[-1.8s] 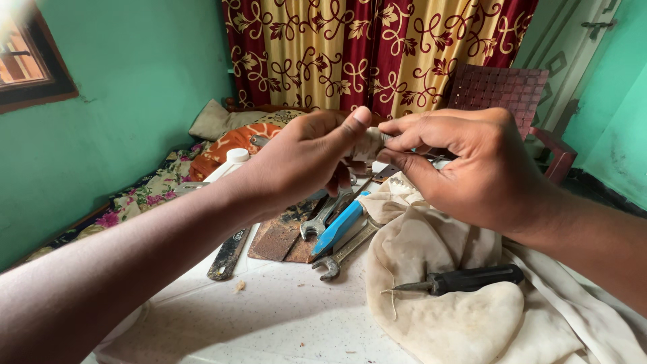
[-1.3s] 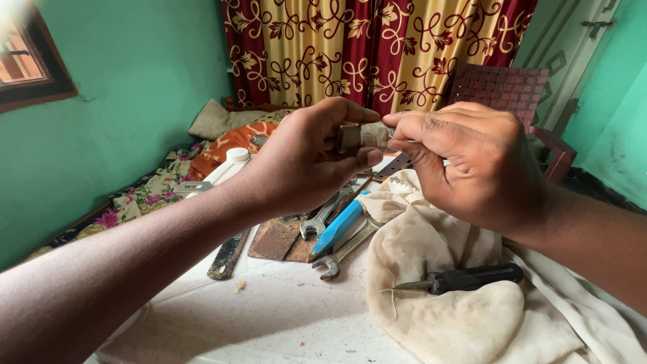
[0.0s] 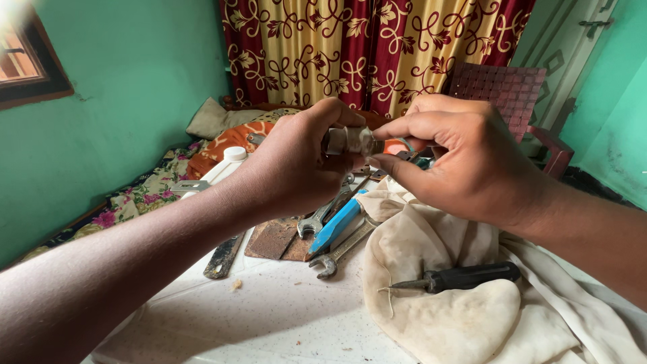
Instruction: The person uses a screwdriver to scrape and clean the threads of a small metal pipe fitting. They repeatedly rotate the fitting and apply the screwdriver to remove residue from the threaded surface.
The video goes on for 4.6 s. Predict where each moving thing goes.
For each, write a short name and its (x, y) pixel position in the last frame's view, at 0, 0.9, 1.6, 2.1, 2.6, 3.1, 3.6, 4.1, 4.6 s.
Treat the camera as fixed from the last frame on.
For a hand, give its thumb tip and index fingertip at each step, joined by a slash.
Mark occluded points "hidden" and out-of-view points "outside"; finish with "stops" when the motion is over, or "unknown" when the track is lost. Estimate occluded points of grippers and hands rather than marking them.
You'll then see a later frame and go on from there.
small threaded metal pipe fitting: (354, 142) (358, 134) (358, 120) (351, 109) (349, 108) (357, 133) (358, 133) (360, 142) (356, 146)
long piece of white sealing thread: (402, 144) (373, 145) (379, 143) (362, 142) (371, 143) (363, 207) (382, 191) (402, 175) (423, 158)
left hand: (361, 164)/(357, 129) (367, 135)/(360, 146) (348, 97)/(353, 143) (338, 85)/(343, 128) (329, 74)/(333, 134) (354, 104)/(347, 163) (346, 93)/(352, 156) (362, 168)/(364, 128) (358, 169)/(354, 132)
right hand: (383, 165)/(378, 138) (385, 161)/(383, 147) (397, 164)/(396, 150) (386, 176)/(376, 161) (395, 175)/(399, 163) (353, 187)/(377, 132) (383, 154)/(384, 132) (386, 149)/(381, 130) (384, 165)/(380, 138)

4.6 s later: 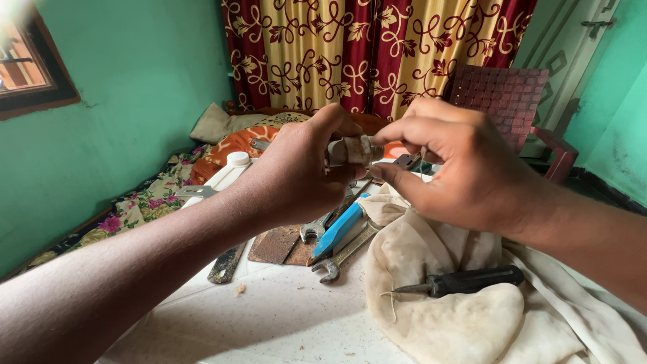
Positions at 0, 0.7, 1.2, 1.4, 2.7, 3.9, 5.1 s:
small threaded metal pipe fitting: (356, 151) (358, 146) (352, 119) (350, 111) (368, 142) (359, 158) (362, 149)
long piece of white sealing thread: (423, 162) (376, 151) (373, 133) (370, 133) (379, 192) (480, 244) (480, 244)
left hand: (359, 174)/(354, 138) (367, 171)/(345, 144) (355, 120)/(346, 136) (341, 99)/(343, 131) (366, 123)/(347, 168) (352, 131)/(333, 174) (359, 171)/(360, 155)
right hand: (384, 170)/(380, 143) (397, 155)/(388, 152) (399, 149)/(386, 141) (398, 154)/(386, 142) (390, 143)/(377, 132) (382, 175)/(376, 152) (392, 160)/(393, 151)

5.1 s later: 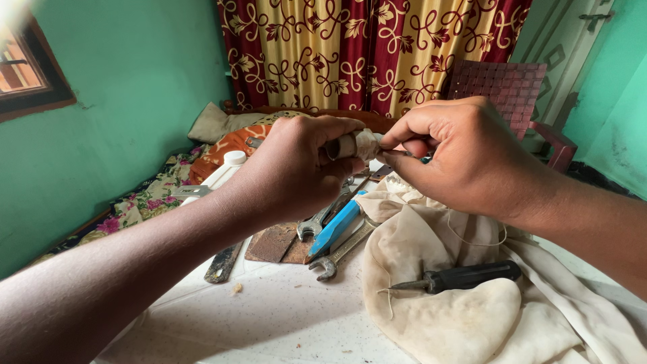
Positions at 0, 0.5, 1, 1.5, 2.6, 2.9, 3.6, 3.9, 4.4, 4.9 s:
small threaded metal pipe fitting: (358, 146) (360, 144) (359, 138) (365, 135) (379, 161) (380, 161) (362, 153) (369, 158) (367, 163) (369, 178)
left hand: (355, 168)/(356, 152) (356, 169)/(355, 153) (367, 162)/(367, 125) (367, 152)/(375, 119) (368, 178)/(401, 145) (371, 176)/(395, 147) (347, 156)/(382, 135) (365, 148)/(366, 144) (355, 147)/(349, 155) (359, 158)/(356, 169)
right hand: (388, 157)/(390, 148) (390, 160)/(390, 151) (391, 150)/(394, 151) (413, 121)/(412, 122) (407, 105)/(395, 149) (412, 104)/(389, 150) (371, 179)/(357, 161) (370, 181)/(356, 160) (368, 184)/(360, 165) (375, 210)/(367, 147)

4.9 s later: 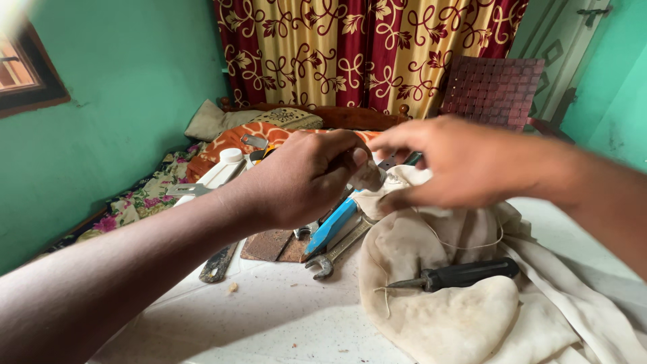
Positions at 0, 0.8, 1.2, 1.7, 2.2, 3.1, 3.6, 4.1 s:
small threaded metal pipe fitting: (367, 176) (373, 225) (365, 239) (365, 239) (365, 239) (365, 239) (365, 239) (349, 217)
long piece of white sealing thread: (467, 248) (458, 242) (379, 173) (439, 142) (308, 230) (154, 274) hidden hidden
left hand: (357, 155)/(355, 167) (369, 227)/(374, 220) (382, 223)/(376, 210) (395, 165)/(393, 173) (336, 107)/(331, 111) (143, 283)/(126, 283) (324, 253)/(315, 220) (341, 246)/(349, 218)
right hand: (374, 209)/(365, 145) (396, 194)/(377, 172) (382, 146)/(378, 129) (386, 126)/(392, 104) (477, 217)/(467, 151) (552, 197)/(543, 164) (500, 237)/(487, 209) (444, 289)/(411, 261)

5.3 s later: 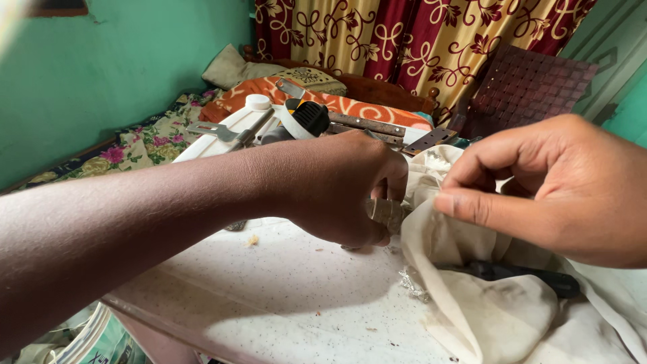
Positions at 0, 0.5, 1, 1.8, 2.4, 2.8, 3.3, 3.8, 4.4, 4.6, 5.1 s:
small threaded metal pipe fitting: (387, 212) (401, 126) (435, 93) (434, 113) (459, 170) (474, 204) (490, 242) (396, 250) (390, 260) (392, 263) (398, 268)
black-handled screwdriver: (511, 275) (511, 275) (511, 275) (511, 275) (511, 275) (511, 275) (511, 275) (498, 279) (501, 282) (503, 283) (547, 300)
short piece of white sealing thread: hidden (437, 259) (451, 283) (467, 154) (386, 88) hidden hidden hidden hidden hidden hidden
stained cream cloth: (495, 283) (494, 257) stops
left hand: (375, 247)/(384, 212) (405, 141)/(378, 134) (451, 118)/(409, 101) (460, 145)/(425, 100) outside outside (481, 269)/(481, 226) (384, 283)/(391, 239) (369, 294)/(385, 241) (368, 298)/(386, 245) (369, 295)/(374, 247)
right hand: (455, 206)/(450, 202) (470, 261)/(460, 238) (457, 289)/(453, 287) (488, 160)/(477, 143) (395, 98)/(387, 87) (284, 143)/(270, 134) (485, 75)/(474, 63) (462, 296)/(457, 267) (464, 294)/(474, 248) (471, 294)/(491, 255) (531, 311)/(534, 273)

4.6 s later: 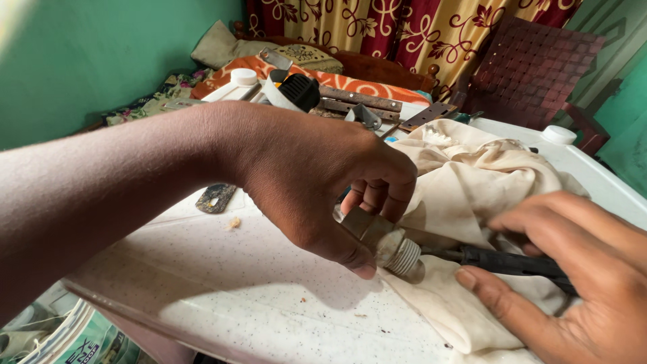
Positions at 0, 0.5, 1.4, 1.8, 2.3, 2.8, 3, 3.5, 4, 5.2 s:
black-handled screwdriver: (503, 263) (546, 280) (484, 326) (482, 320) (490, 310) (478, 329) (494, 322) (546, 304) (563, 291) (487, 342)
left hand: (360, 280)/(380, 225) (361, 277)/(368, 227) (364, 282)/(353, 231) (361, 281)/(354, 231) (362, 282)/(350, 232) (366, 283)/(345, 236) (363, 282)/(345, 234) (369, 285)/(347, 237) (368, 280)/(349, 230) (371, 281)/(352, 235)
right hand: (469, 275)/(491, 234) (528, 291)/(532, 253) (482, 334)/(482, 286) (477, 327)/(480, 278) (489, 319)/(493, 277) (477, 331)/(483, 281) (485, 324)/(498, 286) (524, 304)/(562, 278) (561, 326)/(589, 298) (480, 343)/(499, 305)

